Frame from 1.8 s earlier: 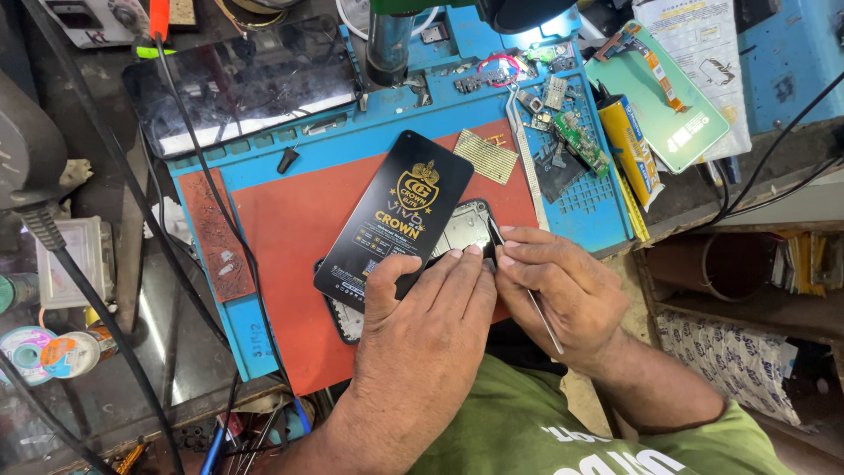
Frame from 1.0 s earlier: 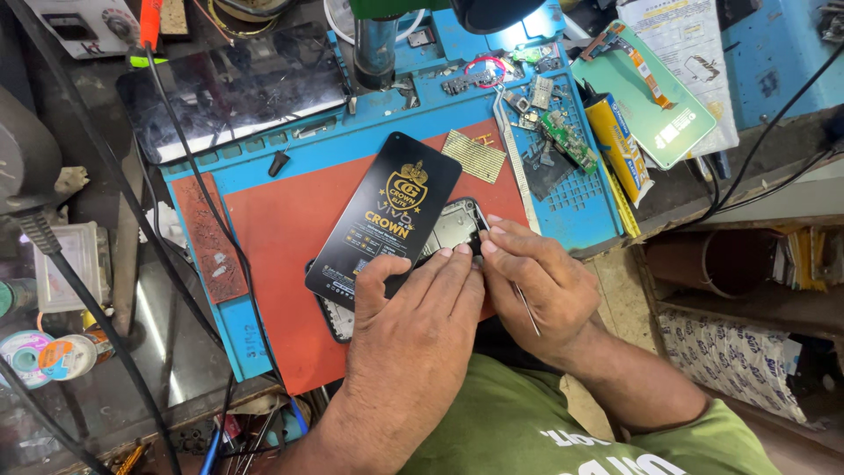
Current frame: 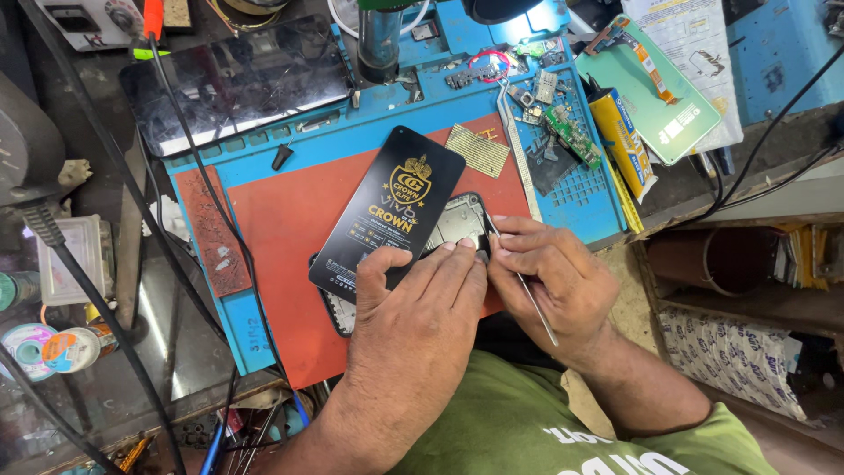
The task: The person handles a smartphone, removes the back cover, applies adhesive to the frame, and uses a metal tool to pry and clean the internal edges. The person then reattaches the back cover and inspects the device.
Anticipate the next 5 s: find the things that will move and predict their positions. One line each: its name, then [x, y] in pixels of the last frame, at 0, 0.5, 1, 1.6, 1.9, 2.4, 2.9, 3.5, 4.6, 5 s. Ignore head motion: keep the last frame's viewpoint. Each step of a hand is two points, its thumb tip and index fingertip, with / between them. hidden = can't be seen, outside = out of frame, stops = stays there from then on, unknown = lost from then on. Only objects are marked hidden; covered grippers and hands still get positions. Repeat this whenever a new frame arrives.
thin metal pry tool: [522, 280] [516, 273] [596, 237] [492, 211] [531, 177] [685, 235] [590, 260] [576, 273] [567, 277] [548, 262]
left hand: [468, 299]/[474, 268] [466, 303]/[471, 270] [460, 301]/[474, 259] [460, 307]/[474, 266] [458, 305]/[475, 272] [448, 332]/[465, 309] [432, 349]/[432, 333] [392, 323]/[239, 255] [392, 327]/[229, 252] [391, 330]/[227, 254]
right hand: [487, 252]/[506, 255] [486, 247]/[499, 246] [555, 203]/[575, 203] [478, 205]/[497, 204] [540, 185]/[543, 187] [674, 228]/[646, 230] [538, 254]/[549, 244] [520, 255]/[532, 252] [520, 264]/[527, 257] [529, 258]/[511, 245]

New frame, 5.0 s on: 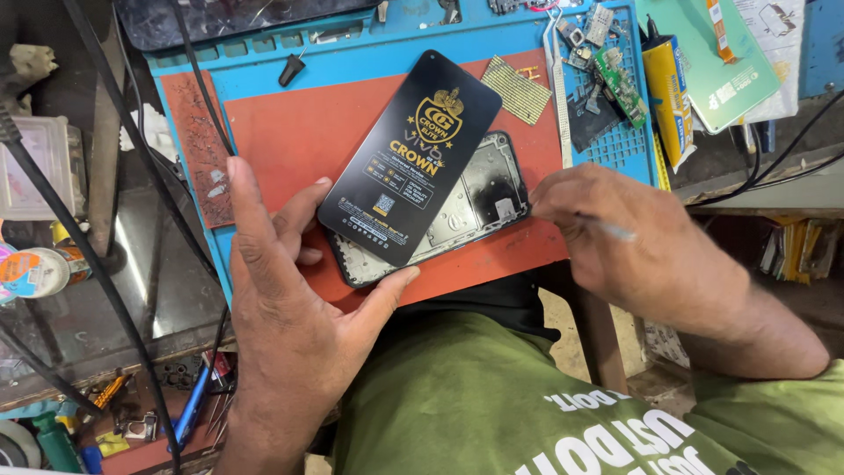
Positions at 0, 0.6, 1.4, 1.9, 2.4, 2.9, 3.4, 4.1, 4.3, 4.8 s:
thin metal pry tool: [587, 222] [589, 143] [588, 162] [625, 187] [566, 266] [582, 257] [611, 276] [599, 241] [596, 215] [586, 250]
left hand: [405, 280]/[235, 171] [403, 278]/[234, 163] [405, 271]/[238, 159] [405, 275]/[237, 160] [407, 273]/[245, 160] [404, 275]/[247, 163] [404, 275]/[250, 160] [406, 277]/[256, 162] stops
right hand: [562, 217]/[550, 199] [549, 194]/[561, 178] [555, 195]/[555, 188] [605, 199]/[586, 179] [532, 261]/[500, 229] [526, 252]/[504, 223] [570, 236]/[559, 203] [544, 223]/[557, 197] [547, 199]/[551, 192] [548, 225]/[547, 215]

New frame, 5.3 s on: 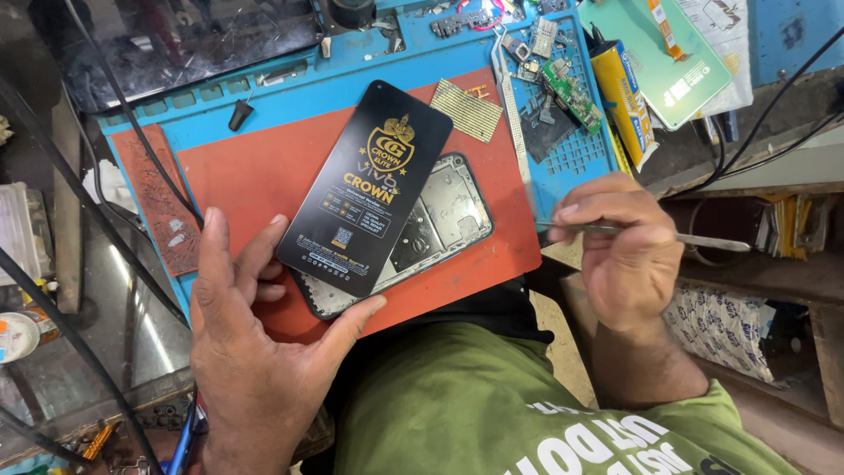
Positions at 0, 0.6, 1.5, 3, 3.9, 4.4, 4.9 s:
open smartphone frame: [392, 237] [387, 238] [380, 237] [382, 239] [390, 240] [390, 238] [378, 256]
thin metal pry tool: [646, 235] [547, 296] [518, 296] [522, 280] [497, 205] [425, 190] [326, 169]
left hand: [374, 303]/[211, 214] [371, 304]/[208, 214] [370, 311]/[214, 214] [372, 311]/[217, 213] [375, 309]/[215, 216] [378, 320]/[199, 217] [356, 328]/[153, 219]
right hand: [640, 222]/[577, 216] [508, 257]/[522, 268] [496, 252]/[497, 265] [508, 244]/[502, 249] [509, 180]/[527, 187] [551, 140]/[544, 147] [424, 255]/[282, 163]

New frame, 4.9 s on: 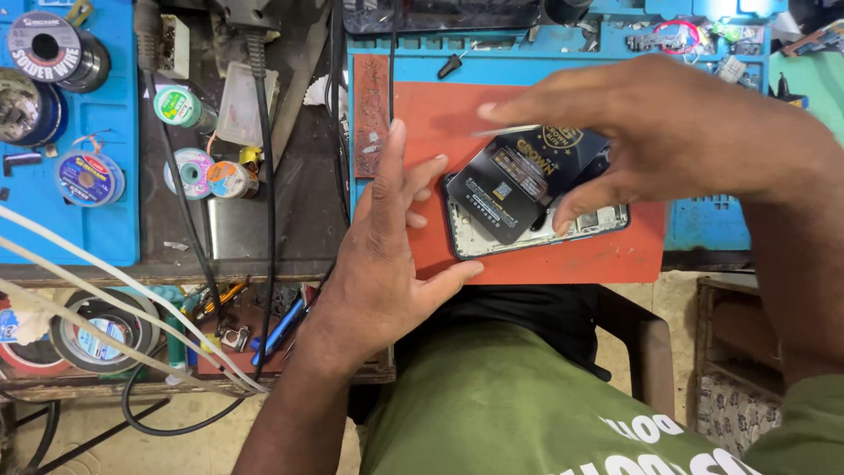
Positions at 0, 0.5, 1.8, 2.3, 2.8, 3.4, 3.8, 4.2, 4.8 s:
black Crown phone display panel: [538, 169] [582, 177] [577, 154] [569, 156] [561, 158] [566, 179] stops
open smartphone frame: [537, 211] [533, 196] [527, 186] [519, 184] [514, 185] [518, 189] stops
thin metal pry tool: [514, 129] [555, 162] [552, 210] [513, 219] [528, 201] [541, 217] stops
left hand: [481, 272]/[392, 122] [476, 258]/[396, 105] [464, 251]/[386, 118] [459, 250]/[381, 117] [458, 251]/[376, 117] [458, 242]/[381, 115] [453, 251]/[402, 106] stops
right hand: [562, 230]/[486, 113] [590, 233]/[546, 125] [497, 197]/[506, 186] [472, 189]/[477, 182] [476, 191]/[471, 180] [486, 211]/[495, 209] [479, 231]/[492, 220] stops

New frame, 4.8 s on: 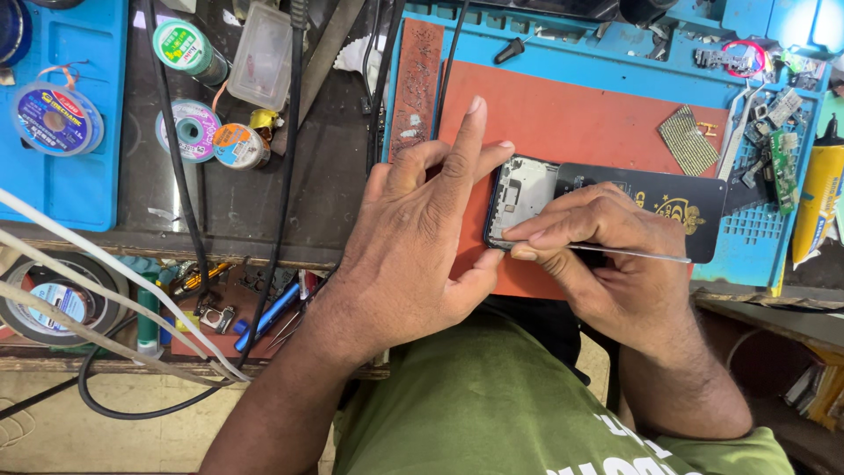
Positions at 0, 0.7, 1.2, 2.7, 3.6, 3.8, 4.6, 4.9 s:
open smartphone frame: [580, 219] [579, 220] [582, 220] [582, 211] [580, 213] [581, 214] [597, 225] [569, 231]
thin metal pry tool: [592, 249] [587, 241] [596, 214] [596, 208] [582, 259] [579, 272] [705, 310] [721, 261]
left hand: [490, 262]/[470, 103] [488, 261]/[466, 102] [491, 260]/[466, 98] [494, 259]/[449, 90] [497, 262]/[453, 95] [497, 260]/[452, 93] [492, 265]/[461, 107] [474, 266]/[461, 120]
right hand: [519, 251]/[539, 243] [523, 233]/[536, 228] [532, 199]/[544, 202] [528, 185]/[544, 177] [516, 226]/[539, 221] [515, 242]/[539, 241] [597, 276]/[631, 274] [755, 234]/[772, 218]

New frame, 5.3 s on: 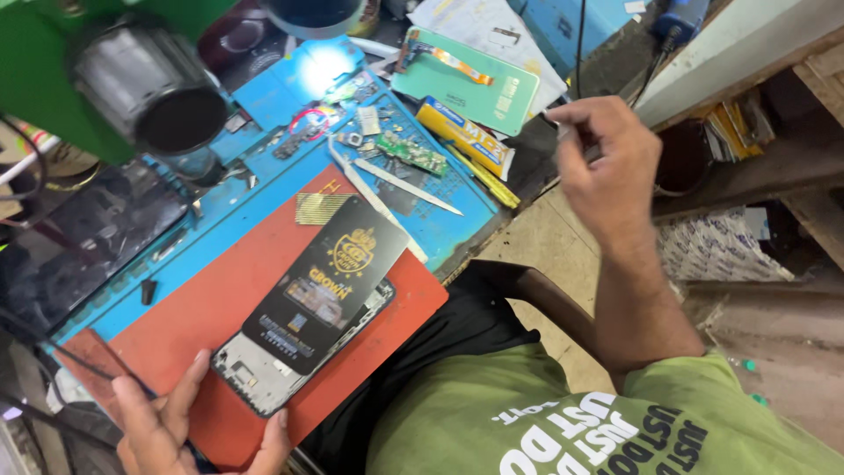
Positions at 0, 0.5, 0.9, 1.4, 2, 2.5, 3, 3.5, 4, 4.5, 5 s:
black Crown phone display panel: [326, 285] [326, 285] [326, 285] [326, 285] [326, 285] [326, 285] [322, 282] [315, 298] [302, 306] [298, 300] [296, 298]
open smartphone frame: [305, 332] [288, 338] [302, 331] [296, 332] [309, 325] [306, 325] [285, 335] [275, 356] [252, 375] [253, 368] [252, 366]
blue cleaning brush: hidden hidden hidden [576, 102] [572, 93] [621, 89] [494, 199] [287, 377] [272, 404] [277, 399] [343, 399]
left hand: [277, 407]/[111, 378] [181, 344]/[168, 346] [267, 411]/[125, 381] [257, 402]/[126, 379] [285, 405]/[113, 375] [287, 405]/[119, 371] [287, 406]/[109, 375] [290, 420]/[82, 410] [281, 421]/[36, 435] [284, 422]/[44, 424] [283, 426]/[56, 418]
right hand: [560, 124]/[553, 117] [554, 166]/[550, 153] [542, 134]/[556, 127] [585, 101]/[585, 80] [560, 91]/[575, 71] [622, 120]/[625, 106] unknown

